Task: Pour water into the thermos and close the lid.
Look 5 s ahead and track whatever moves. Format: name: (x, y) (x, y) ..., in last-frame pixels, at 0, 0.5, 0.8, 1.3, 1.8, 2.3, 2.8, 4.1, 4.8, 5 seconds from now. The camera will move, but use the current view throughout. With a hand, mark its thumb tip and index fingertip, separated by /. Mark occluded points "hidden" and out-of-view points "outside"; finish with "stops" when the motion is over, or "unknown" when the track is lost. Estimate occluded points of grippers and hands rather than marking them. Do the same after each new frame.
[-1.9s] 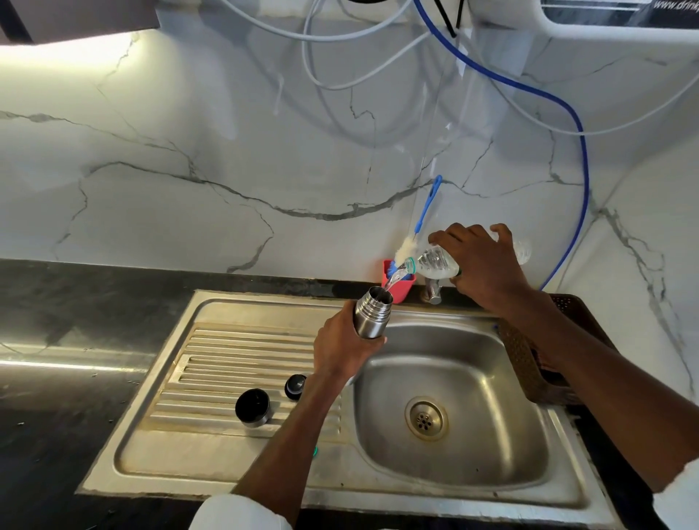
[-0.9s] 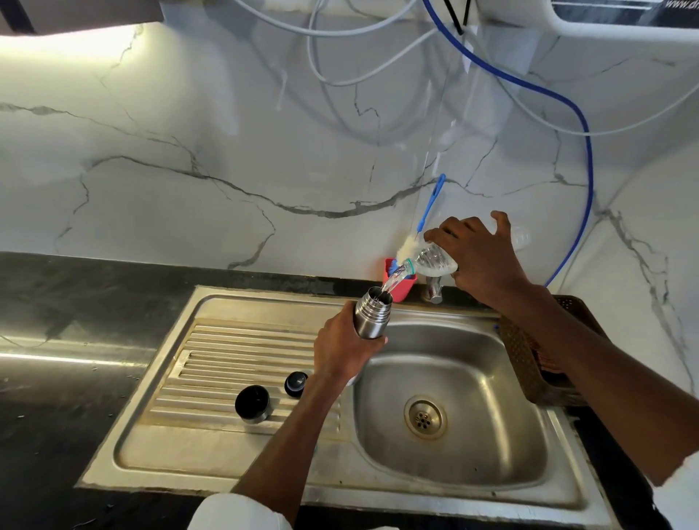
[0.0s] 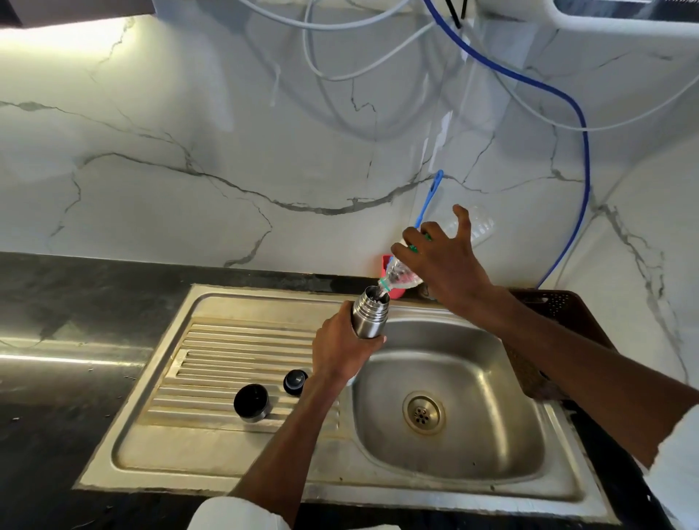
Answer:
stainless steel thermos: (364, 329) (348, 335) (330, 332) (258, 325) (195, 352) stops
clear plastic bottle with green label: (439, 249) (406, 256) (383, 247) (296, 296) (243, 341) (251, 351) (332, 349) (371, 333) (374, 346) (362, 334)
small green bottle cap: (311, 444) (311, 444) (311, 444) (311, 444) (311, 444) (311, 444) (311, 444) (341, 298) (341, 296) (324, 293)
left hand: (387, 338)/(364, 315) (372, 340)/(346, 315) (350, 335)/(326, 311) (274, 323)/(245, 306) (215, 347)/(179, 331) (221, 352)/(184, 334) (306, 395)/(307, 399) (339, 300)/(335, 299) (339, 300)/(339, 293) (322, 297)/(320, 293)
right hand: (447, 269)/(412, 249) (401, 262)/(381, 259) (384, 266)/(352, 254) (267, 309)/(301, 281) (213, 337)/(254, 310) (225, 347)/(260, 322) (309, 345)/(340, 332) (346, 342)/(371, 310) (354, 334)/(371, 310) (361, 338)/(372, 317)

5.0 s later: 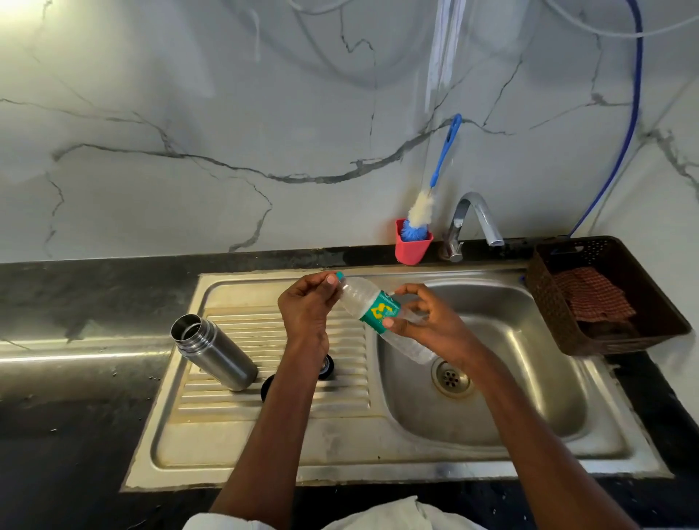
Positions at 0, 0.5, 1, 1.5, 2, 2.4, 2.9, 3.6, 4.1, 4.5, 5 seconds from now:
stainless steel thermos: (217, 354) (217, 354) (217, 354) (217, 354) (217, 354) (217, 354) (217, 354) (217, 354) (219, 354) (234, 333) (315, 306)
clear plastic bottle with green label: (386, 318) (388, 314) (382, 301) (365, 307) (353, 233) stops
small green bottle cap: (339, 276) (334, 279) (325, 285) (338, 259) (356, 201) stops
black thermos stopper: (325, 367) (325, 367) (325, 367) (325, 367) (325, 367) (325, 367) (325, 367) (312, 372) (302, 338) (288, 290) (327, 253)
left hand: (337, 280)/(334, 276) (334, 281)/(329, 280) (331, 277)/(337, 285) (337, 257)/(341, 258) (326, 315)/(317, 285) (324, 314)/(316, 284) (327, 312)/(317, 284) (260, 357)/(271, 356) (224, 359)/(179, 341) (247, 336)/(216, 320) (333, 312)/(305, 288)
right hand: (385, 322)/(394, 296) (419, 297)/(404, 322) (415, 292)/(416, 291) (368, 327)/(378, 311) (343, 251)/(361, 241) (351, 252)/(365, 237) (345, 271)/(363, 255) (305, 387)/(304, 357) (286, 336)/(295, 328) (282, 285)/(284, 268) (323, 272)/(317, 227)

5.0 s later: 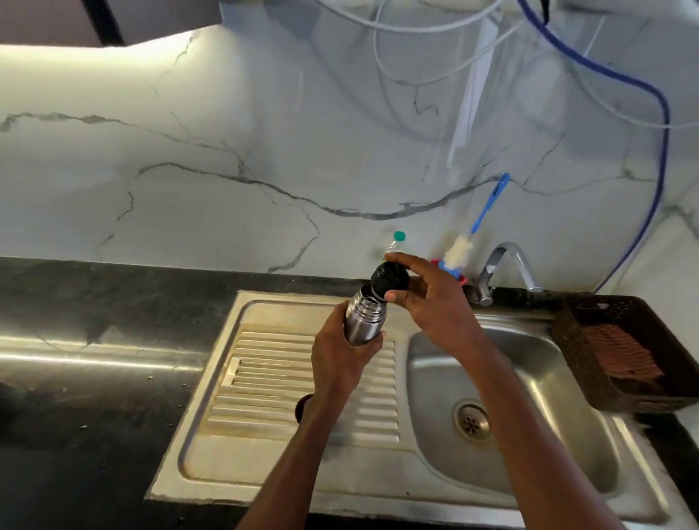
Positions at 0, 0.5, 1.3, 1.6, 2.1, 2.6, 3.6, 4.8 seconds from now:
stainless steel thermos: (360, 330) (391, 344) (393, 352) (395, 355) (401, 359) (399, 354) (263, 377) (366, 371)
black thermos stopper: (390, 280) (414, 306) (418, 315) (420, 318) (428, 322) (423, 312) (264, 326) hidden
steel thermos cup lid with black interior: (304, 410) (304, 410) (304, 410) (304, 410) (304, 410) (304, 410) (311, 412) (407, 336)
left hand: (384, 336)/(360, 311) (423, 347)/(397, 320) (425, 357)/(398, 327) (426, 360)/(402, 329) (431, 371)/(412, 339) (430, 362)/(410, 331) (291, 366)/(257, 347) (395, 384)/(378, 341)
right hand: (386, 296)/(386, 255) (420, 327)/(410, 287) (412, 328)/(418, 295) (412, 332)/(416, 298) (414, 316)/(431, 316) (409, 305)/(426, 306) (301, 441)/(300, 390) (408, 347)/(406, 310)

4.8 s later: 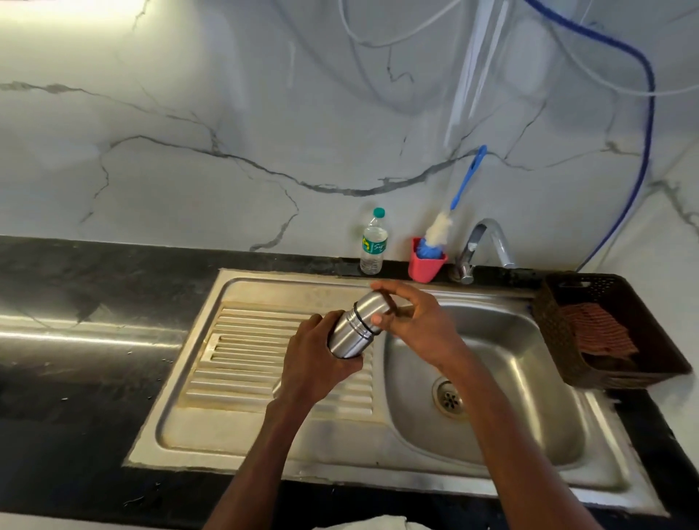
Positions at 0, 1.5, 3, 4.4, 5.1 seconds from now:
stainless steel thermos: (339, 346) (347, 359) (352, 363) (300, 349) (270, 339)
steel thermos cup lid with black interior: (375, 310) (403, 315) (383, 331) (298, 313) (255, 306)
left hand: (362, 358)/(347, 316) (375, 372)/(361, 326) (377, 375)/(363, 330) (329, 351)/(305, 318) (271, 360)/(250, 326)
right hand: (373, 321)/(373, 285) (400, 334)/(390, 295) (366, 325)/(374, 313) (295, 331)/(310, 306) (249, 335)/(274, 301)

